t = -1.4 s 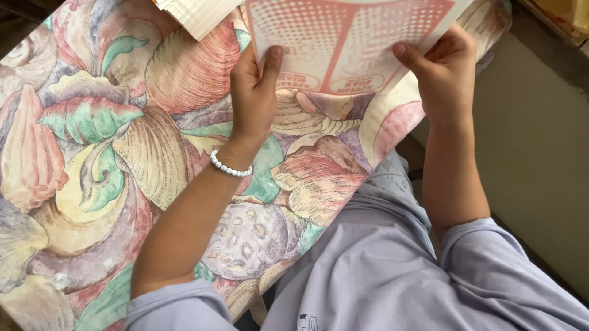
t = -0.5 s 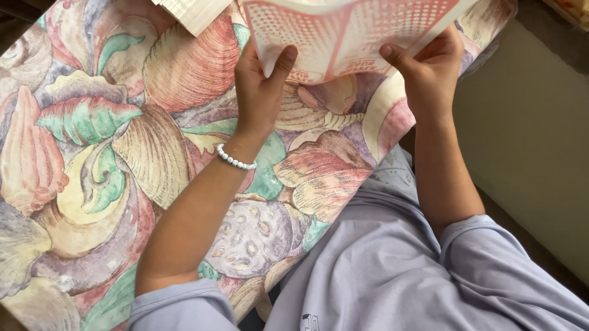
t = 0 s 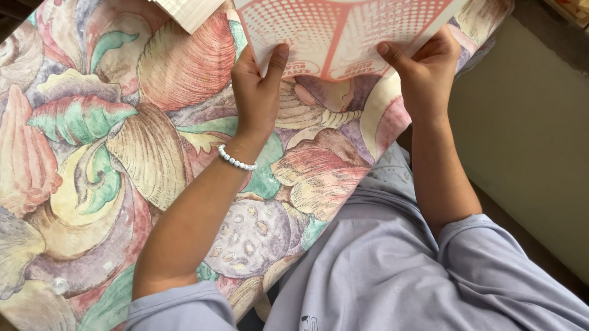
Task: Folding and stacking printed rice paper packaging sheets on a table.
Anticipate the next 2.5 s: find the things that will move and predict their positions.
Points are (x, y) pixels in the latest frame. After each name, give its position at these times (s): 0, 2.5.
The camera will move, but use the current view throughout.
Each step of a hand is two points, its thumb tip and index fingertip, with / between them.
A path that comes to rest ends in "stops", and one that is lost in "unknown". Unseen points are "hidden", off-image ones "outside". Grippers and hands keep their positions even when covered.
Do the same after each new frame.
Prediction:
left hand: (285, 48)/(284, 43) (213, 88)/(210, 81)

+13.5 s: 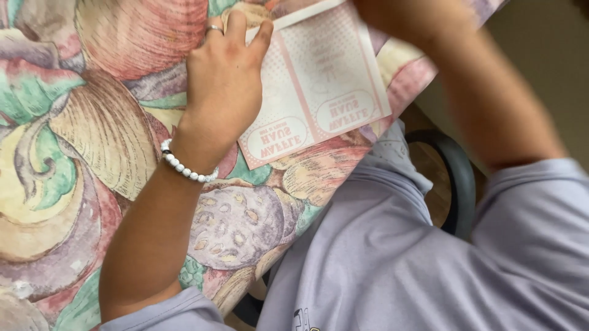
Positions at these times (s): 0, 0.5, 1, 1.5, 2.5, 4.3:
orange and white printed Waffle Haus paper sheet: (299, 85) (302, 89) (300, 88) (304, 87) (300, 90) outside
left hand: (242, 64)/(265, 25) (233, 72)/(252, 34) (240, 70)/(251, 28) (237, 72)/(255, 33) (229, 69)/(241, 37) outside/(272, 16)
right hand: (317, 29)/(295, 17) (355, 11)/(350, 24) (298, 41)/(292, 48) (280, 55)/(274, 48) (326, 29)/(319, 37) outside

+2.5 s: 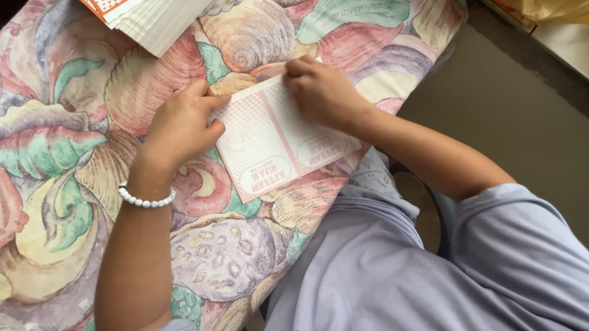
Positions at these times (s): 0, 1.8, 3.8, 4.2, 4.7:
orange and white printed Waffle Haus paper sheet: (280, 132) (286, 50) (299, 117) (292, 127) (287, 134)
left hand: (219, 120)/(229, 95) (250, 61)/(244, 80) (268, 128)/(275, 134) (223, 126)/(216, 115) (240, 131)/(224, 104)
right hand: (296, 84)/(291, 90) (353, 37)/(342, 7) unknown

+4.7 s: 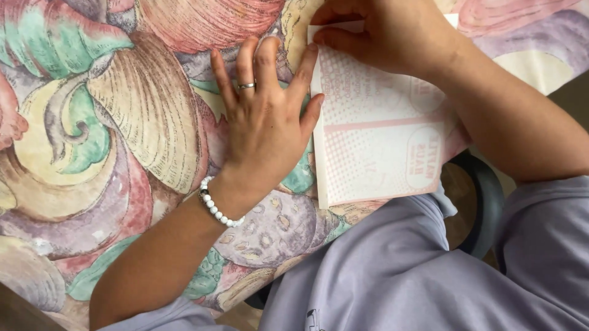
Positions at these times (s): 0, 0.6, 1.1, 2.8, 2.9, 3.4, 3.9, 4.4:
left hand: (321, 96)/(312, 51) (320, 96)/(307, 45) (322, 92)/(312, 44) (325, 86)/(330, 34) (320, 83)/(342, 35) (315, 71)/(342, 33) (326, 83)/(349, 41) (333, 79)/(353, 44)
right hand: (325, 40)/(306, 26) (322, 41)/(314, 43) (338, 56)/(324, 46) unknown

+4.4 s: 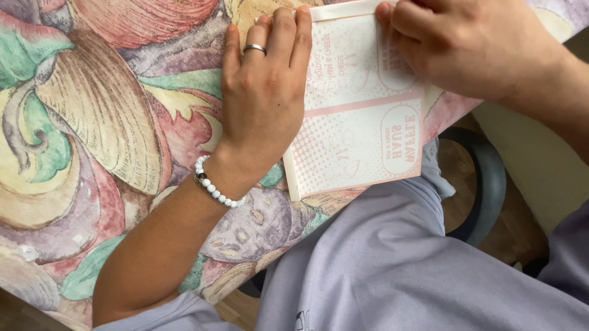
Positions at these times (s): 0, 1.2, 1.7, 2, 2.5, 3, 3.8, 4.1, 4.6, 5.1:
orange and white printed Waffle Haus paper sheet: (354, 105) (354, 105) (347, 102) (353, 104) (353, 102) (363, 101) (447, 35) (434, 85) (445, 18) (385, 69)
left hand: (286, 51)/(303, 8) (292, 53)/outside (294, 43)/(313, 3) (303, 50)/(289, 44) (314, 60)/(296, 24) (328, 40)/(318, 30) (325, 33)/(327, 15) (309, 14)/outside (310, 3)/outside (267, 56)/(248, 4)

